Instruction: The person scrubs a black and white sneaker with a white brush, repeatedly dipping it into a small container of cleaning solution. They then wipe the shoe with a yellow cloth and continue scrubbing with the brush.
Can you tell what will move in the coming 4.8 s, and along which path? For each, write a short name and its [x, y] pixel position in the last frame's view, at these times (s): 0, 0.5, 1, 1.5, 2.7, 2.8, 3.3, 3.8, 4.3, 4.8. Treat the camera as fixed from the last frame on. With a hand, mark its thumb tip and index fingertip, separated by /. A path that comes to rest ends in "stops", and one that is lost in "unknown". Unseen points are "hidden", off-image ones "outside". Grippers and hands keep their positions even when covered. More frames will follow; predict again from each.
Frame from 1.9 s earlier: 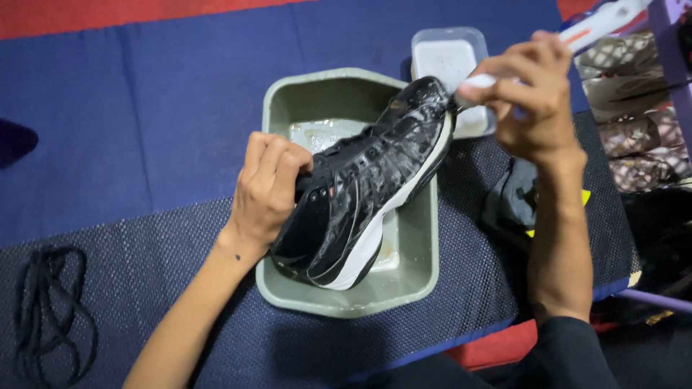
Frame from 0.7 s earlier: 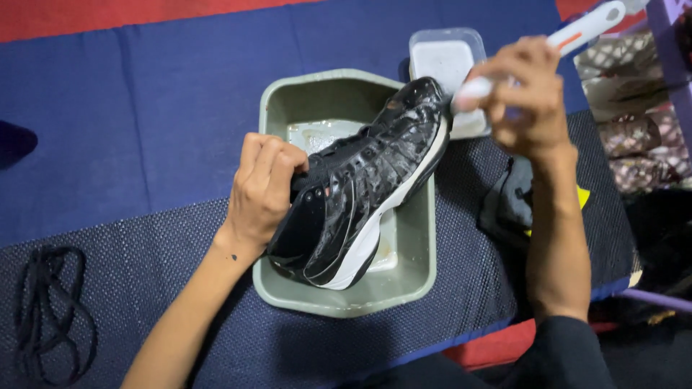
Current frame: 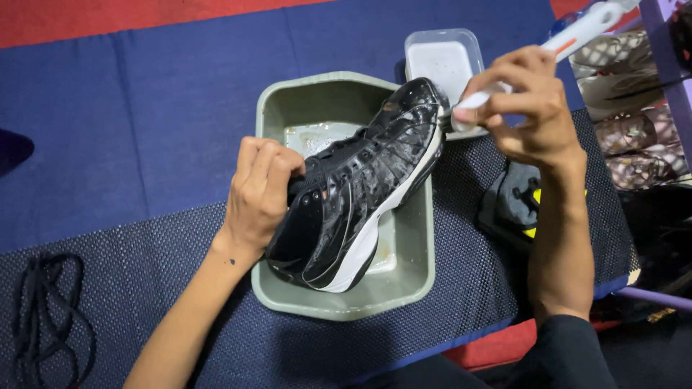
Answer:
white brush with orange stripe: [537, 61] [542, 64] [548, 53] [539, 62] [532, 90] [499, 122] [496, 128] [493, 139] stops
left hand: [293, 158]/[297, 170] [314, 167]/[297, 173] [300, 159]/[298, 171] [312, 164]/[299, 171] [290, 156]/[297, 170] [290, 156]/[297, 171] [291, 155]/[297, 171] [311, 164]/[298, 171] [291, 153]/[298, 169] [300, 159]/[299, 170]
right hand: [474, 112]/[468, 129] [479, 104]/[459, 122] [466, 112]/[465, 127] [475, 110]/[468, 126] [446, 151]/[433, 181] [432, 175]/[417, 201] [423, 177]/[412, 200] [408, 195]/[399, 208] [401, 198]/[398, 205] [422, 185]/[399, 202]

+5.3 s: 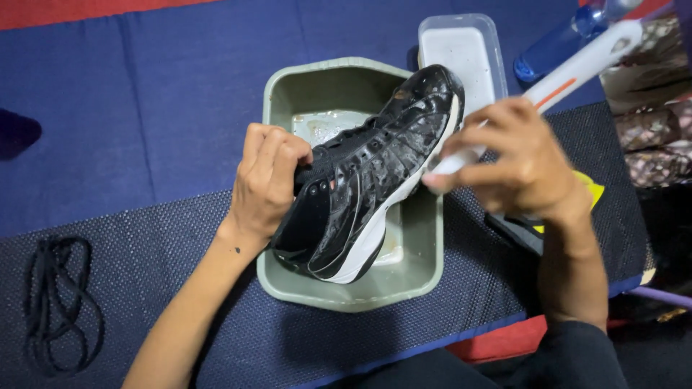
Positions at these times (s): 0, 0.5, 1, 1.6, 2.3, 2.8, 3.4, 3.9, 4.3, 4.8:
black and white sneaker: [371, 175] [373, 175] [372, 175] [369, 176] [362, 184] [360, 186] [348, 202] [334, 175] [341, 165] [336, 162]
white brush with orange stripe: [537, 100] [555, 71] [592, 40] outside [495, 20] [446, 54] [407, 84] [403, 106] [384, 157] [378, 165]
left hand: [307, 153]/[304, 162] [325, 161]/[305, 163] [324, 157]/[306, 162] [324, 164]/[307, 166] [316, 164]/[323, 183] [317, 166]/[323, 184] [301, 170]/[316, 178] [298, 171]/[297, 172] [292, 158]/[300, 160] [285, 155]/[299, 160]
right hand: [460, 149]/[444, 172] [476, 138]/[453, 152] [501, 117]/[498, 126] [461, 54]/[427, 60] [415, 98]/[387, 107] [400, 117]/[376, 124] [365, 145]/[343, 153] [350, 188]/[330, 201] [296, 238]/[301, 234] [290, 253]/[282, 249]

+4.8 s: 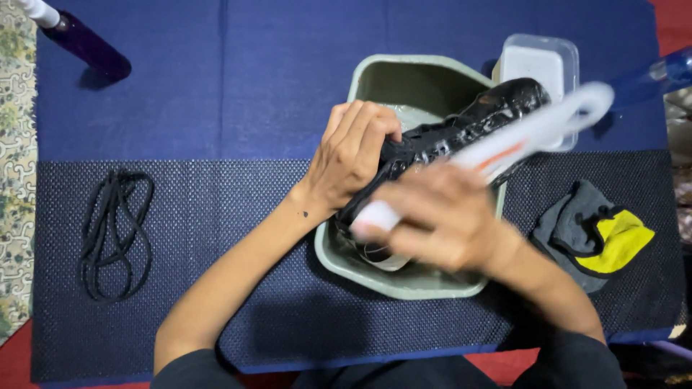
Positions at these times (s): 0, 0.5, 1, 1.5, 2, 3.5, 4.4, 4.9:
black and white sneaker: [430, 151] [424, 198] [424, 210] [442, 178] [458, 177] [471, 156] [431, 173] [421, 176]
white brush with orange stripe: [483, 160] [513, 98] [497, 109] [591, 141] [513, 256] [535, 261] stops
yellow and grey cloth: [595, 234] [595, 234] [595, 234] [595, 234] [595, 234] [405, 192] [464, 222] [475, 172]
left hand: [383, 135]/[392, 143] [387, 137]/[394, 144] [390, 139]/[395, 147] [400, 136]/[399, 137] [424, 169]/[407, 133] [388, 140]/[398, 120] [397, 144]/[407, 122] [403, 147]/[408, 121]
right hand: [382, 224]/[371, 219] [410, 190]/[451, 193] [414, 180]/[425, 185] [536, 174]/[541, 157] [519, 212]/[525, 196] [379, 247]/[366, 188] [454, 274]/[425, 253] [456, 227]/[438, 184]

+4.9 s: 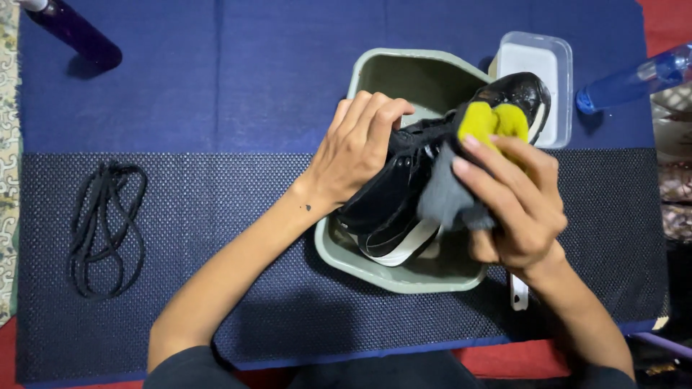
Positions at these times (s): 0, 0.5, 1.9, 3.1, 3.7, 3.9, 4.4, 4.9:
black and white sneaker: [422, 164] [435, 167] [446, 170] [454, 169] [461, 167] stops
yellow and grey cloth: [476, 160] [531, 89] [530, 86] [509, 200] [579, 175] [528, 193] [513, 203] [522, 192]
left hand: [404, 134]/[409, 108] [396, 129]/[413, 120] [406, 137]/[417, 133] [416, 144]/[419, 129] [421, 141]/[418, 130] [421, 141]/[416, 129] [418, 132]/[425, 127] [425, 142]/[424, 125]
right hand: [457, 215]/[439, 172] [544, 140]/[495, 102] [545, 120]/[500, 100] [485, 229]/[489, 193] [558, 199]/[560, 161] [505, 210]/[489, 188] [509, 229]/[488, 203] [504, 223]/[487, 199]

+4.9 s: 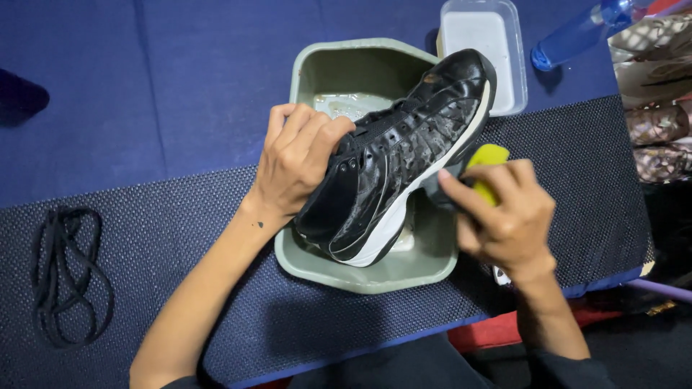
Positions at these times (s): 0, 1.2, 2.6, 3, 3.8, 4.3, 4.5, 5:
yellow and grey cloth: [467, 176] [424, 215] [446, 216] [423, 219] [452, 213] [422, 217] [458, 194] [459, 193]
left hand: [355, 143]/[353, 125] [342, 137]/[346, 129] [356, 143]/[346, 130] [349, 140]/[346, 130] [342, 135]/[346, 129] [348, 139]/[347, 129] [342, 133]/[349, 128] [353, 137]/[355, 125]
right hand: [460, 208]/[439, 187] [417, 246]/[393, 224] [441, 240]/[415, 217] [413, 272]/[379, 242] [425, 261]/[410, 248] [426, 255]/[393, 235] [447, 214]/[428, 200] [450, 224]/[435, 207]

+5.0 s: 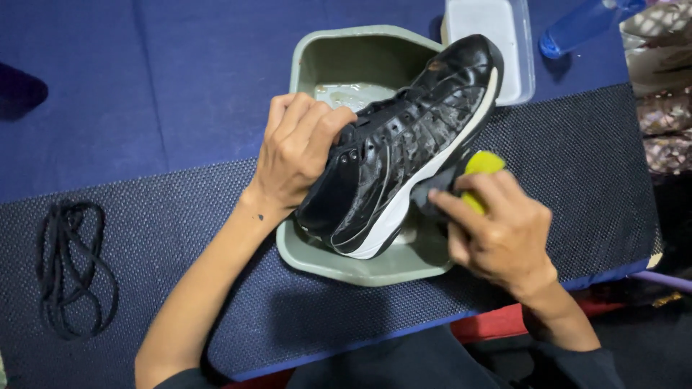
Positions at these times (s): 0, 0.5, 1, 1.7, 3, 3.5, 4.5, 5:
white brush with orange stripe: [501, 209] [501, 209] [501, 209] [501, 209] [663, 7] [596, 42] [617, 15] [603, 17]
yellow and grey cloth: [463, 186] [583, 167] [566, 160] [550, 172] stops
right hand: [453, 218]/[438, 201] [596, 164]/[609, 144] [587, 147]/[605, 158] [483, 224]/[517, 201] [625, 15]/[651, 8] [582, 49]/[583, 36] [511, 85]/[499, 75] [509, 56]/[505, 58]

